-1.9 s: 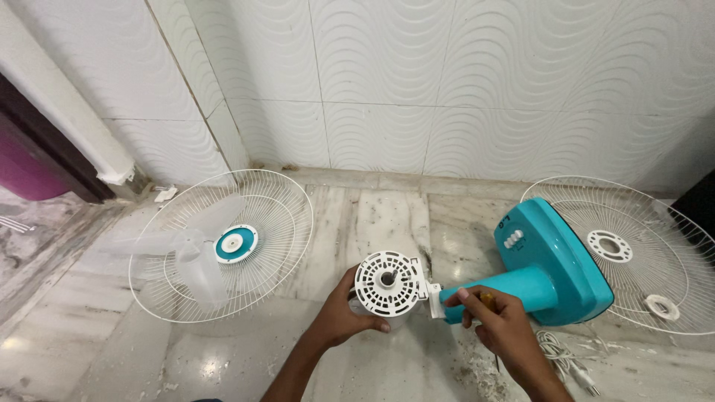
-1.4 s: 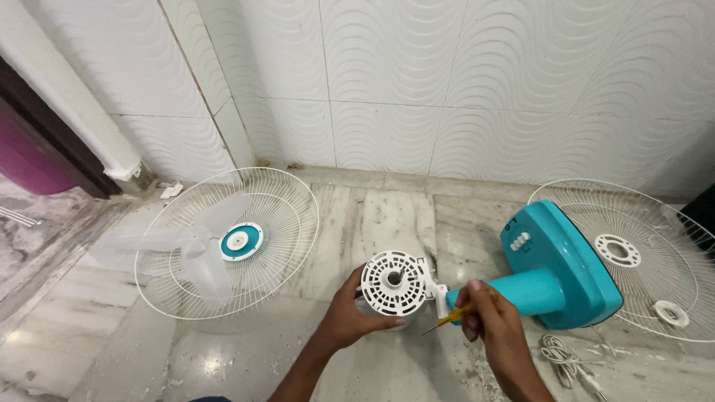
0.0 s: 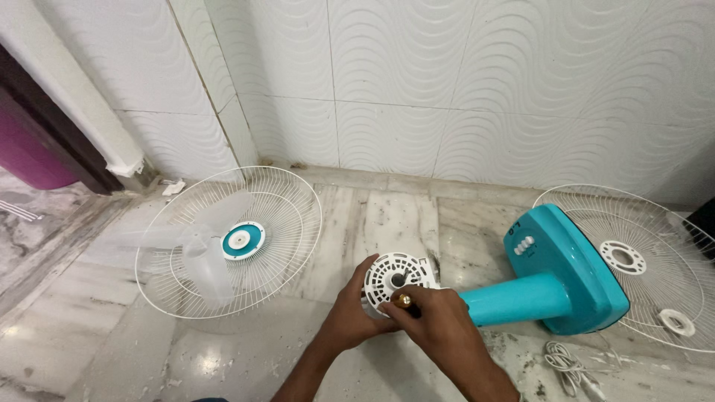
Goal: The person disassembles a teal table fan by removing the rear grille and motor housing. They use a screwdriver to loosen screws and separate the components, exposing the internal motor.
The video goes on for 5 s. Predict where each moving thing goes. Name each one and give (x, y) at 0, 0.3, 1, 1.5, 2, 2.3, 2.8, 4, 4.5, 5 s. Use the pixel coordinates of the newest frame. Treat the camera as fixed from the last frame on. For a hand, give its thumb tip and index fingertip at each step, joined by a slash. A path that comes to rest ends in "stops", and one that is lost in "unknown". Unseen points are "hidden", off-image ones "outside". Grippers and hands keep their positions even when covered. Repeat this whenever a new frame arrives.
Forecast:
yellow-handled screwdriver: (403, 300) (422, 321) (422, 329) (426, 326) (437, 321) (433, 322) (413, 312) (421, 318) (426, 318) (476, 299)
left hand: (405, 326)/(378, 255) (405, 321)/(377, 253) (401, 327)/(377, 251) (400, 331)/(378, 252) (385, 327)/(388, 249) (387, 325)/(390, 252) (386, 325)/(389, 251) (390, 320)/(388, 251) (389, 323)/(388, 252) (390, 328)/(385, 253)
right hand: (387, 307)/(398, 304) (417, 324)/(416, 312) (419, 334)/(419, 321) (422, 328)/(420, 319) (436, 324)/(431, 316) (428, 325)/(424, 317) (412, 318)/(413, 308) (420, 325)/(419, 314) (417, 319)/(415, 313) (480, 303)/(474, 297)

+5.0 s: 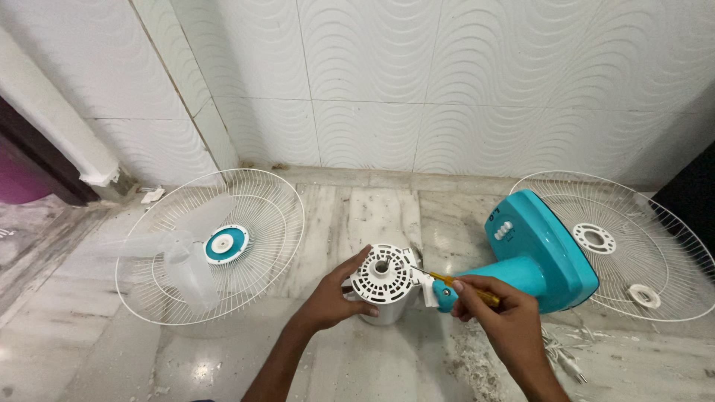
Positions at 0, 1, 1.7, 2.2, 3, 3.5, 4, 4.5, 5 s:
yellow-handled screwdriver: (456, 284) (480, 300) (502, 308) (490, 333) (498, 360) stops
white perforated round motor cover: (383, 272) (382, 269) (382, 270) (382, 270) (383, 271) (385, 268) (377, 257) (384, 263) (380, 258)
left hand: (377, 318)/(369, 247) (395, 306)/(361, 247) (392, 309)/(360, 244) (393, 309)/(357, 243) (394, 313)/(356, 240) (394, 307)/(361, 238) (385, 289)/(358, 233) (392, 299)/(365, 234) (392, 296)/(355, 230)
right hand: (461, 288)/(455, 283) (493, 307)/(489, 309) (499, 315)/(495, 306) (489, 346)/(491, 338) (496, 321)/(502, 309) (472, 312)/(473, 262) (461, 309)/(470, 264) (470, 311)/(475, 269) (468, 305)/(480, 268)

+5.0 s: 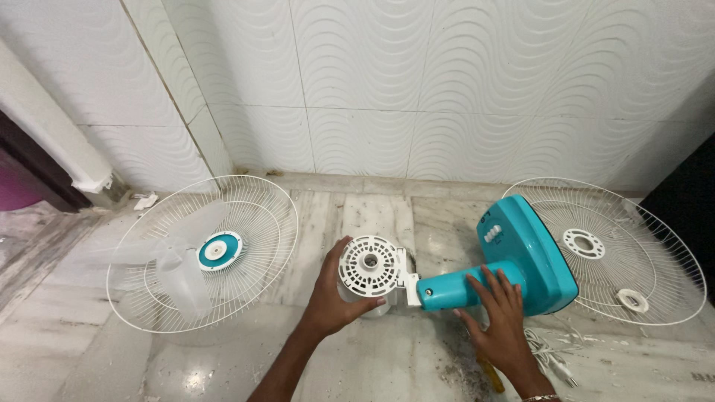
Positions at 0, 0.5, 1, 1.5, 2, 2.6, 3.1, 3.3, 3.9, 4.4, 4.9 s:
white perforated round motor cover: (370, 266) (374, 268) (375, 265) (387, 274) (409, 262) (586, 224) (618, 268) (605, 268) (591, 273) stops
teal table fan body with white motor housing: (475, 285) (476, 284) (483, 284) (486, 284) (506, 278) (477, 291) (482, 285) (479, 285) (476, 289) stops
left hand: (382, 304)/(345, 238) (382, 303)/(348, 245) (390, 306)/(346, 240) (400, 324)/(359, 244) (391, 317)/(347, 239) (384, 284)/(354, 242) (387, 300)/(357, 245) (385, 300)/(356, 246) (383, 300)/(352, 243) (381, 304)/(344, 240) (368, 296)/(340, 245)
right hand: (458, 312)/(469, 276) (448, 298)/(457, 271) (404, 269)/(408, 244) (419, 286)/(430, 246) (445, 272)/(448, 257) (618, 255)/(612, 254) (639, 293)/(637, 294) (624, 290)/(622, 291) (635, 291)/(629, 291) (617, 273)/(610, 266) (557, 272)/(554, 263)

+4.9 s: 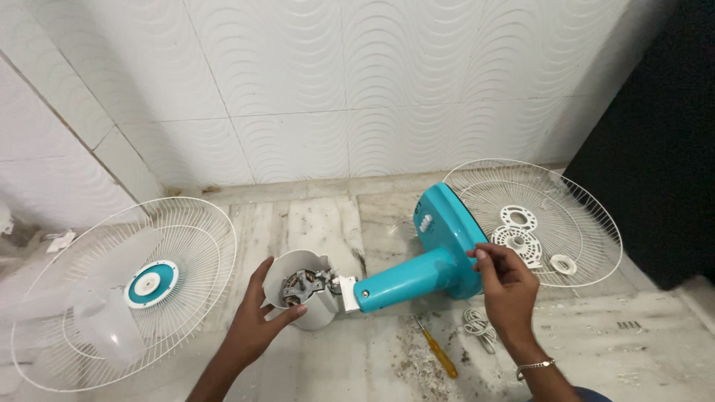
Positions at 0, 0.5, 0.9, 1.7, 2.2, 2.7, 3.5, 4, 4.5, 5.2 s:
teal table fan body with white motor housing: (409, 278) (404, 280) (402, 284) (409, 287) (413, 291) (415, 296) (421, 293) (424, 292) (423, 289) (430, 294)
left hand: (303, 309)/(271, 259) (300, 306)/(255, 264) (313, 312)/(267, 262) (311, 305)/(273, 261) (304, 299)/(282, 265) (327, 334)/(283, 273) (322, 358)/(285, 280) (328, 360)/(302, 285) (325, 370)/(294, 278) (315, 337)/(298, 279)
right hand: (482, 255)/(479, 246) (397, 285)/(408, 249) (412, 309)/(391, 264) (398, 314)/(405, 270) (375, 323)/(378, 282) (392, 329)/(375, 284) (398, 331)/(381, 287) (404, 330)/(384, 288) (401, 328)/(381, 283) (408, 329)/(392, 290)

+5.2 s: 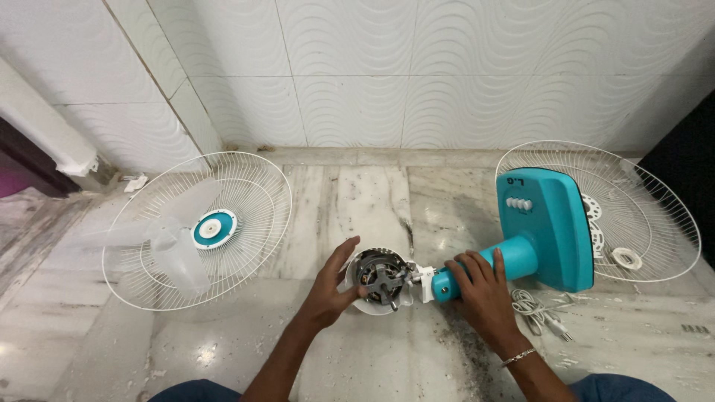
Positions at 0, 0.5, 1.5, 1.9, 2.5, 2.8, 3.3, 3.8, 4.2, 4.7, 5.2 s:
yellow-handled screwdriver: (488, 330) (488, 330) (488, 330) (488, 330) (488, 330) (488, 330) (488, 330) (480, 316) (473, 308) (480, 318) (480, 318)
teal table fan body with white motor housing: (487, 268) (486, 262) (486, 268) (484, 261) (464, 247) (458, 242) (454, 238) (456, 238) (457, 239) (461, 238) (455, 236)
left hand: (373, 293)/(356, 239) (351, 261)/(361, 257) (378, 269)/(331, 261) (375, 269)/(331, 264) (361, 266)/(321, 256) (358, 265)/(321, 244) (348, 267)/(323, 252) (368, 273)/(325, 250) (372, 270)/(328, 256) (341, 249)/(322, 254) (367, 260)/(333, 260)
right hand: (457, 300)/(445, 261) (459, 293)/(443, 260) (487, 258)/(503, 285) (470, 256)/(487, 275) (460, 251)/(475, 249) (455, 251)/(462, 243) (452, 252)/(449, 247) (479, 327)/(487, 313) (473, 322)/(483, 308) (471, 280)/(467, 272) (404, 307)/(407, 319)

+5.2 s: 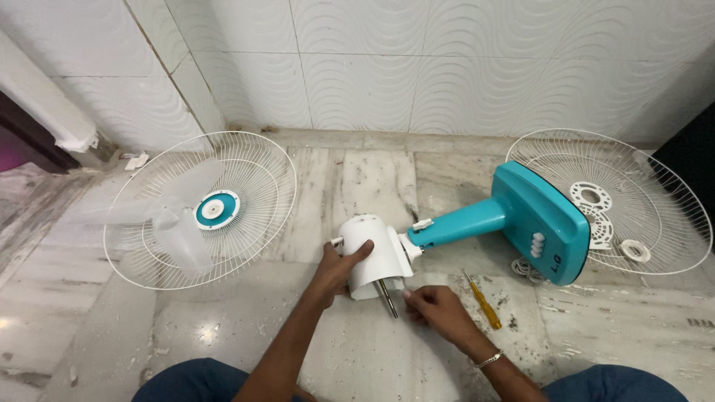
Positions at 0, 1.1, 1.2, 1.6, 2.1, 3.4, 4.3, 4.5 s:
teal table fan body with white motor housing: (461, 222) (460, 226) (461, 226) (464, 224) (466, 225) (464, 228) (464, 215) (458, 208)
left hand: (371, 244)/(336, 243) (376, 249)/(329, 239) (378, 252)/(328, 238) (374, 250)/(332, 232) (372, 257)/(330, 222) (379, 251)/(333, 234) (376, 238)/(335, 220) (373, 233)/(332, 217)
right hand: (407, 292)/(410, 304) (382, 279)/(376, 294) (384, 280)/(377, 293) (388, 284)/(383, 294) (390, 285)/(387, 296) (386, 284)/(381, 298) (384, 270)/(380, 283) (382, 264)/(379, 278)

